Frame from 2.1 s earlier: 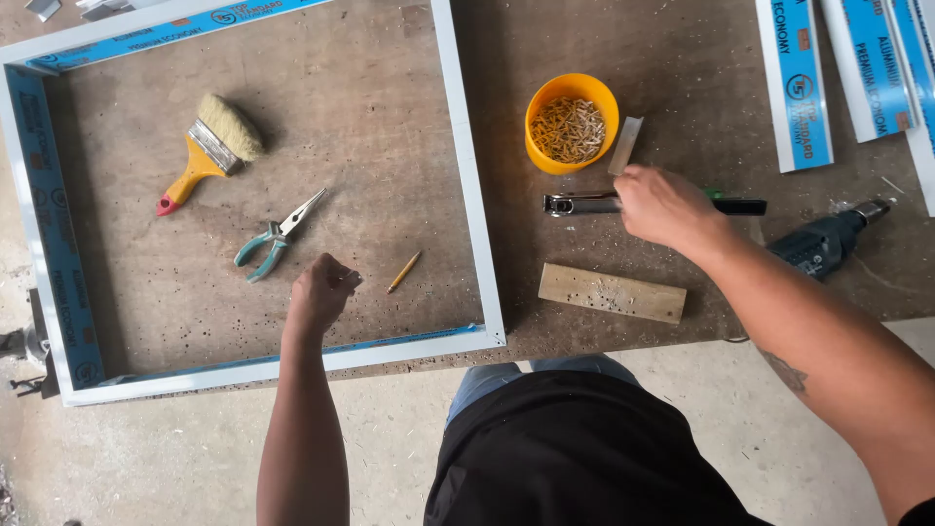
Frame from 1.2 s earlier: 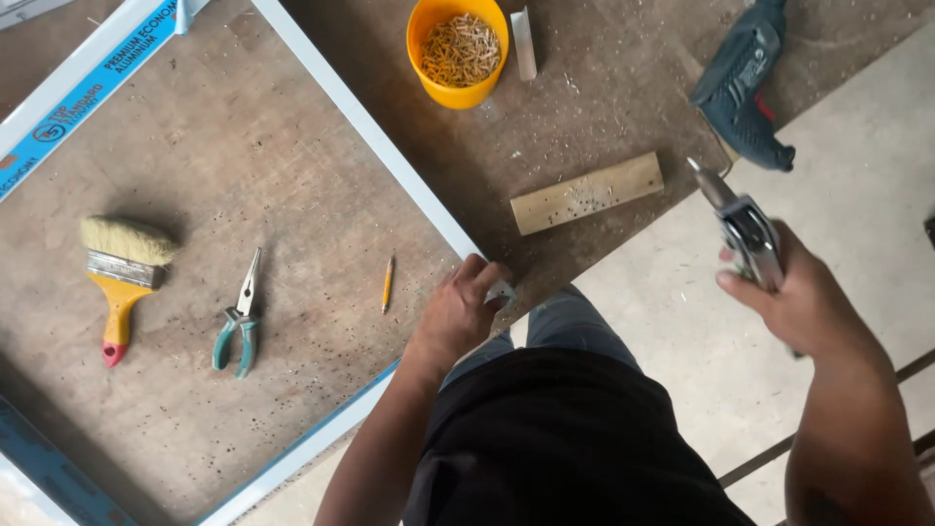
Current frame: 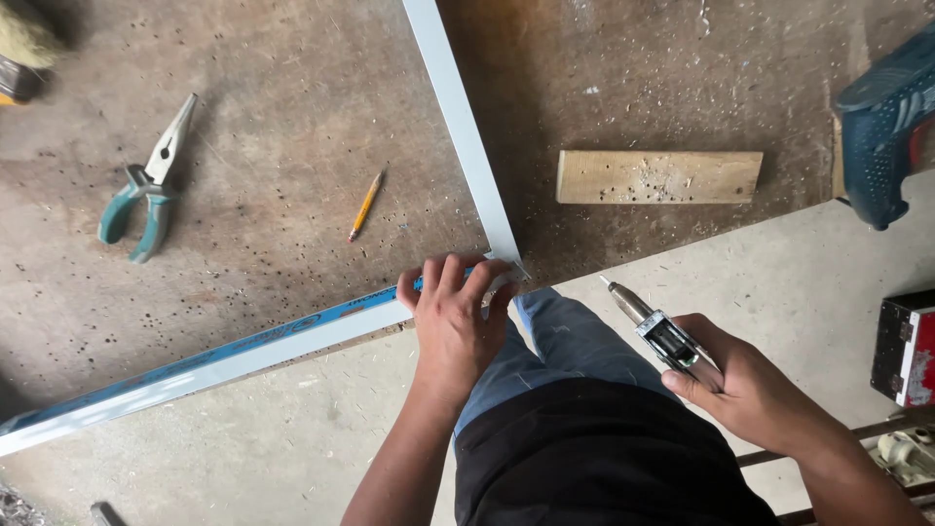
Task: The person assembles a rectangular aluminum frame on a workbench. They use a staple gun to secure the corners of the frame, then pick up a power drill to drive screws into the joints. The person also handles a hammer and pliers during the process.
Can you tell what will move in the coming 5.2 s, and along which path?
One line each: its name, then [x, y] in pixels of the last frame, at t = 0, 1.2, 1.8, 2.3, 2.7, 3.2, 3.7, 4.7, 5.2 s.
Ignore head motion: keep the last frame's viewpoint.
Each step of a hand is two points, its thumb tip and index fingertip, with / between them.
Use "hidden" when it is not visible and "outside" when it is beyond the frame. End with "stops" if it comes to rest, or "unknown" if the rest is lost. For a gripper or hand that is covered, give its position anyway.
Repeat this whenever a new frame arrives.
hand rivet gun with green and black handles: [684, 352] [648, 389] [635, 396] [634, 395] [633, 395] [615, 386] [610, 339] [596, 353] [587, 350]
left hand: [509, 282]/[503, 270] [505, 279]/[512, 268] [509, 278]/[512, 271] [509, 277]/[513, 269] [510, 277]/[515, 269] [511, 278]/[518, 269] [513, 277]/[520, 270] [502, 285]/[512, 262] [497, 298]/[512, 265]
right hand: [667, 374]/[660, 348] [628, 410]/[628, 388] [618, 419]/[613, 386] [616, 420]/[612, 389] [616, 423]/[611, 390] [604, 414]/[596, 386] [592, 376]/[596, 371] [583, 389]/[585, 381] [574, 386]/[581, 377]

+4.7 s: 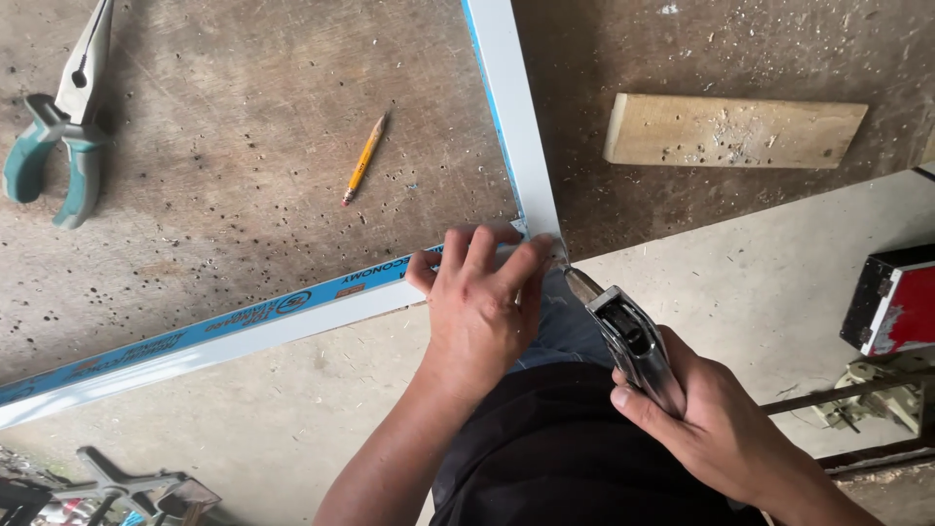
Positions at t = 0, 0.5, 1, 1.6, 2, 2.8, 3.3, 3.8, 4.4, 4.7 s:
hand rivet gun with green and black handles: [637, 348] [628, 346] [602, 342] [570, 349] [559, 348] [557, 350] [549, 354] [573, 356] stops
left hand: [532, 268]/[548, 242] [524, 283]/[547, 245] [522, 284]/[550, 240] [537, 265]/[558, 244] [528, 272]/[556, 246] [537, 275]/[556, 249] [529, 283]/[547, 248] [532, 263]/[541, 236] [541, 275]/[553, 244] [540, 275]/[552, 241]
right hand: [622, 390]/[621, 377] [612, 387]/[617, 374] [594, 385]/[601, 338] [592, 398]/[583, 359] [571, 391]/[578, 363] [569, 387]/[583, 372] [562, 402]/[577, 372] [572, 384]/[585, 367] [562, 375]/[580, 367] [588, 394]/[579, 350]

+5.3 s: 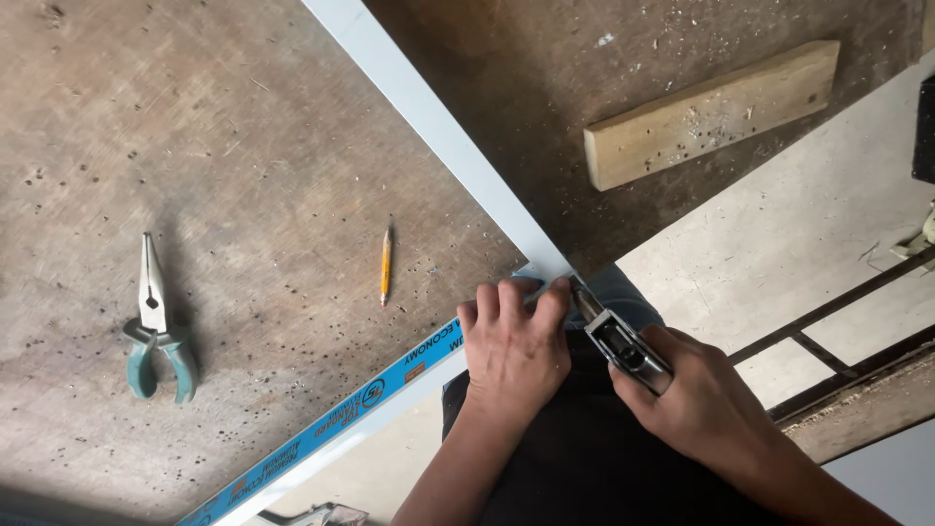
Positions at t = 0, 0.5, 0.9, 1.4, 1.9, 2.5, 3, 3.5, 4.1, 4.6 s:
left hand: [547, 319]/[559, 285] [547, 326]/[559, 288] [549, 330]/[560, 293] [550, 325]/[558, 296] [552, 324]/[560, 294] [570, 323]/[549, 292] [561, 313]/[572, 263] [561, 307]/[559, 258] [561, 300]/[544, 258] [559, 297]/[541, 258]
right hand: [617, 371]/[629, 363] [619, 361]/[627, 353] [628, 386]/[620, 347] [641, 388]/[637, 349] [620, 383]/[636, 350] [609, 366]/[631, 359] [614, 382]/[618, 357] [669, 423]/[637, 363] [664, 399]/[643, 334] [616, 379]/[646, 376]

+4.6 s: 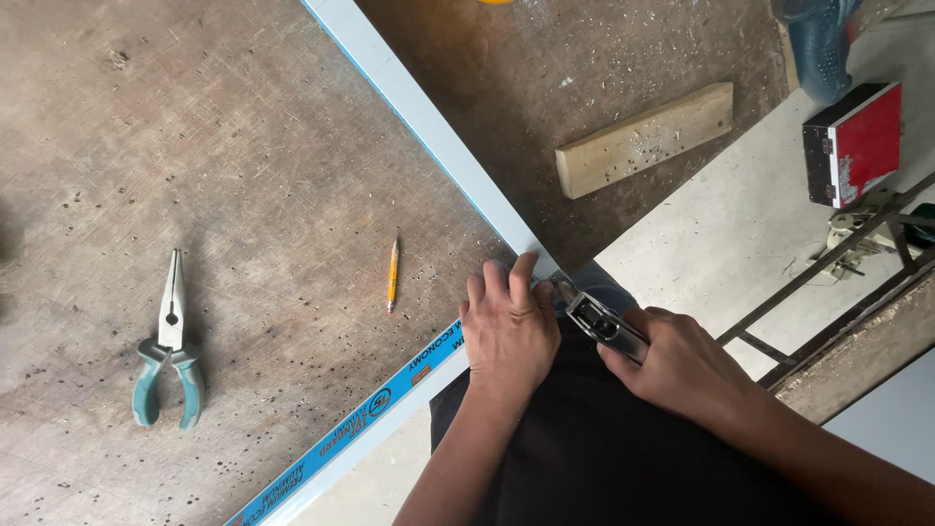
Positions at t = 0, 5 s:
right hand: [603, 354]/[627, 352] outside

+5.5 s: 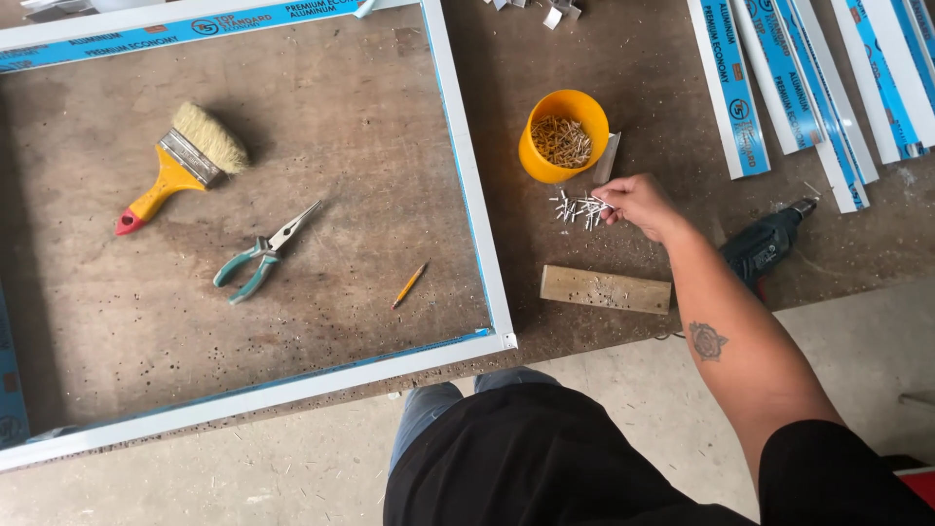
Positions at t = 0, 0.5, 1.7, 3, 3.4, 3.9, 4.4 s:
hand rivet gun with green and black handles: hidden [354, 400] [468, 341] [436, 329] [368, 219] [352, 189] [352, 189]
single white rivet: [602, 203] [586, 182] hidden [431, 227] [271, 123] [282, 152] [282, 152]
right hand: [600, 197]/[595, 192] [600, 196]/[590, 179] [515, 258]/[489, 265] [477, 376]/[473, 373] [335, 256]/[350, 208] [385, 175]/[383, 145] [511, 342]/[513, 327]

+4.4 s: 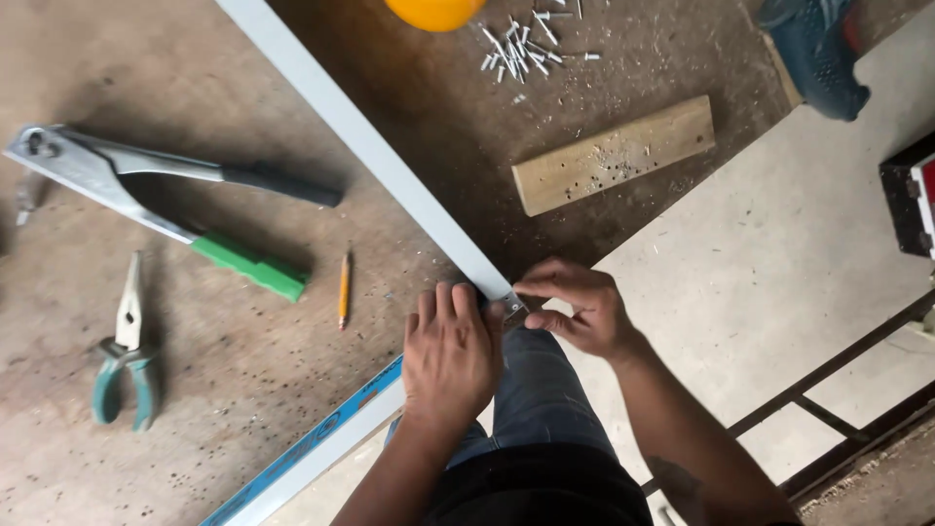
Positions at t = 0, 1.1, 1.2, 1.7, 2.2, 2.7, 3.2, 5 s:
left hand: [500, 309]/[471, 306] [505, 303]/[480, 314] [506, 304]/[481, 314] [503, 302]/[477, 317] [500, 305]/[476, 316] [504, 301]/[477, 317] [502, 305]/[476, 316] [501, 334]/[495, 320]
right hand: [523, 314]/[517, 287] [527, 306]/[528, 291] [528, 305]/[527, 290] [546, 312]/[550, 280] [545, 309]/[546, 284] [533, 293]/[531, 283] [537, 291]/[530, 281] unknown

